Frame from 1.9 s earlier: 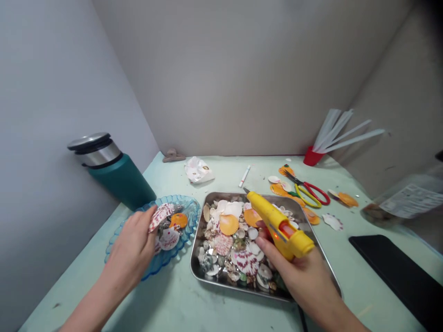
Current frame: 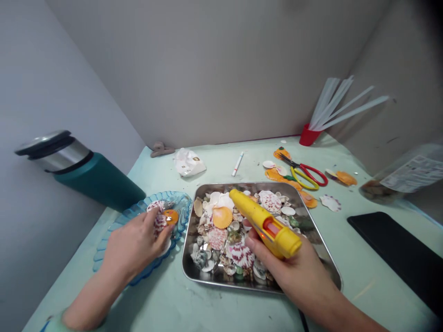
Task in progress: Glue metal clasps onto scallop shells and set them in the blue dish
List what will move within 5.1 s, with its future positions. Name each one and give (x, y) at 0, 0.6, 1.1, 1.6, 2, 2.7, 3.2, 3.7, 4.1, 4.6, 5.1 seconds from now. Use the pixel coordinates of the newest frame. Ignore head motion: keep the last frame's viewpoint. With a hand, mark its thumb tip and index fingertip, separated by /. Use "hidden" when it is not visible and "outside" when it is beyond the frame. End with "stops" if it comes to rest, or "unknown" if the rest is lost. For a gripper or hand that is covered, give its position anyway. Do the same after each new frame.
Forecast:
purple-striped scallop shell: (160, 219) (157, 225) (137, 234) hidden hidden hidden hidden hidden hidden hidden hidden
left hand: (169, 224)/(160, 209) (166, 226)/(157, 218) (147, 233)/(139, 216) (163, 236)/(161, 223) (164, 206)/(157, 221) (143, 239)/(145, 225) (144, 237)/(144, 230) (141, 229)/(137, 233) (148, 241)/(141, 234) (143, 237)/(154, 228) (153, 233)/(149, 215)

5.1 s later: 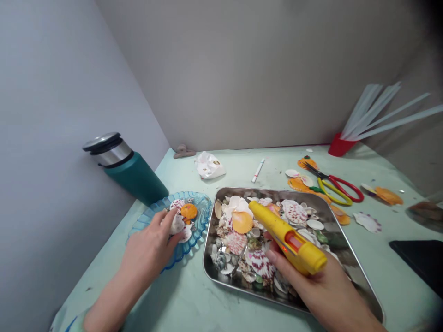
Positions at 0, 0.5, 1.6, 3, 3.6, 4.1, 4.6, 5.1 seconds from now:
orange scallop shell with clasp: hidden (161, 230) (148, 223) (176, 231) stops
large orange scallop shell: (242, 222) (242, 222) (242, 222) (243, 220) (255, 238) (267, 256) stops
left hand: (177, 228)/(173, 210) (163, 231)/(161, 214) (154, 227)/(148, 219) (249, 253)/(246, 237) (245, 226)/(248, 226) (227, 209)/(230, 209) (242, 231)/(241, 231) (235, 229)/(240, 232)

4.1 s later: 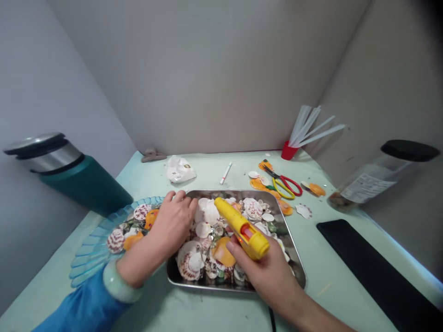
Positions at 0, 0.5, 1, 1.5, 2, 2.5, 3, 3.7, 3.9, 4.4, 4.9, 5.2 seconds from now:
yellow hot glue gun: (242, 228) (243, 228) (243, 228) (242, 229) (243, 228) (256, 227) (260, 227) (294, 205) (292, 205) (286, 206) stops
white scallop shell with red mark: hidden hidden hidden hidden hidden hidden (213, 207) (227, 203) (227, 204) (216, 210) (232, 234) (228, 223)
left hand: (193, 212)/(196, 212) (207, 232)/(206, 232) (198, 230)/(204, 233) (206, 232)/(214, 231) (210, 224)/(216, 222) (207, 218)/(210, 207) (209, 212)/(215, 197) (221, 211)/(233, 190) (216, 213)/(234, 189) (213, 206)/(225, 187) (225, 234)/(240, 220) (224, 218)/(232, 215)
right hand: (230, 242)/(228, 239) (232, 242)/(231, 240) (231, 244)/(231, 238) (230, 243)/(231, 241) (232, 243)/(234, 244) (238, 238)/(237, 232) (241, 237)/(239, 230) (265, 214)/(267, 206) (264, 213)/(265, 207) (262, 215)/(262, 208) stops

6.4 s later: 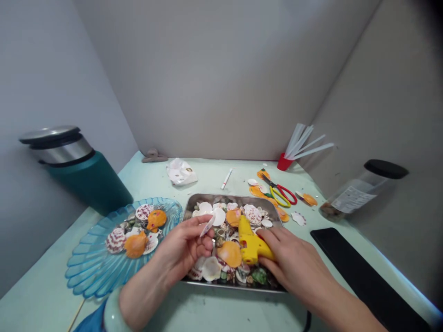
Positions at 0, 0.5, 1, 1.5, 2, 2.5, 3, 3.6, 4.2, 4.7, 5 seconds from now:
yellow hot glue gun: (251, 243) (251, 246) (251, 248) (252, 251) (252, 251) (250, 251) (256, 244) (312, 214) (299, 209) (254, 203) (247, 203)
large orange scallop shell: (230, 254) (223, 252) (225, 248) (268, 190) hidden hidden hidden hidden hidden hidden hidden
white scallop shell with red mark: (207, 226) (201, 219) (198, 218) (206, 224) (200, 219) (207, 229) (226, 244) stops
orange scallop shell with pink hinge: (233, 218) (233, 218) (233, 218) (233, 218) (233, 218) (233, 218) (233, 218) (234, 216) (223, 208) (219, 226) (204, 221)
left hand: (211, 230)/(211, 220) (207, 220)/(204, 210) (203, 219)/(201, 208) (215, 228)/(209, 214) (211, 224)/(203, 213) (212, 226)/(209, 222) (214, 228)/(219, 221) (239, 215)/(239, 207) (239, 212)/(232, 198) (225, 227)/(218, 208) (210, 220)/(203, 206)
right hand: (267, 256)/(259, 241) (223, 259)/(230, 252) (224, 247)/(220, 243) (264, 189)/(257, 179) (243, 211)/(244, 208) (258, 242)/(267, 246) (269, 255)/(261, 238) (293, 226)/(280, 215) (275, 222)/(269, 211) (241, 215)/(244, 209) (241, 213)/(243, 211)

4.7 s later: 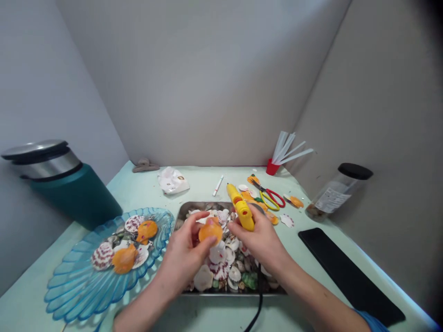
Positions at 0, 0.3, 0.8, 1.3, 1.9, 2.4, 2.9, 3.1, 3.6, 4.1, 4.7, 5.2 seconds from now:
yellow hot glue gun: (241, 208) (236, 209) (245, 229) (242, 231) (243, 232) (241, 233) (241, 232) (242, 231) (236, 243) (239, 234) stops
orange scallop shell with pink hinge: (210, 233) (195, 229) (198, 226) (200, 233) (200, 237) (203, 239) (202, 239) (203, 239) (203, 241) (201, 238) (198, 234) (202, 240)
left hand: (215, 234)/(209, 215) (201, 228)/(194, 214) (208, 224)/(202, 232) (206, 224)/(202, 238) (207, 227)/(205, 240) (210, 229)/(210, 244) (209, 227)/(206, 244) (209, 228)/(206, 247) (208, 231)/(204, 251) (208, 226)/(206, 245) (205, 223)/(203, 240) (209, 229)/(210, 244)
right hand: (231, 221)/(234, 215) (231, 219)/(233, 217) (235, 243)/(234, 242) (235, 251)/(232, 249) (235, 251)/(231, 249) (232, 250)/(231, 250) (234, 249)/(230, 247) (235, 248)/(231, 246) (229, 254)/(234, 261) (231, 246)/(231, 250) stops

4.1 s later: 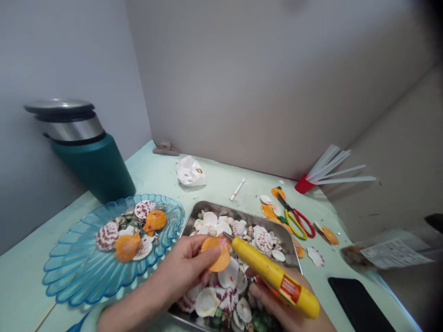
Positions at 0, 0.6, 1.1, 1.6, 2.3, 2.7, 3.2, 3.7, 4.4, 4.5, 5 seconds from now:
left hand: (228, 245)/(218, 264) (226, 241)/(217, 257) (228, 248)/(224, 264) (226, 245)/(222, 262) (229, 249)/(221, 269) (224, 243)/(216, 263) (227, 245)/(220, 265) (225, 245)/(221, 262) (224, 242)/(224, 256) (226, 245)/(222, 262) (228, 246)/(227, 262)

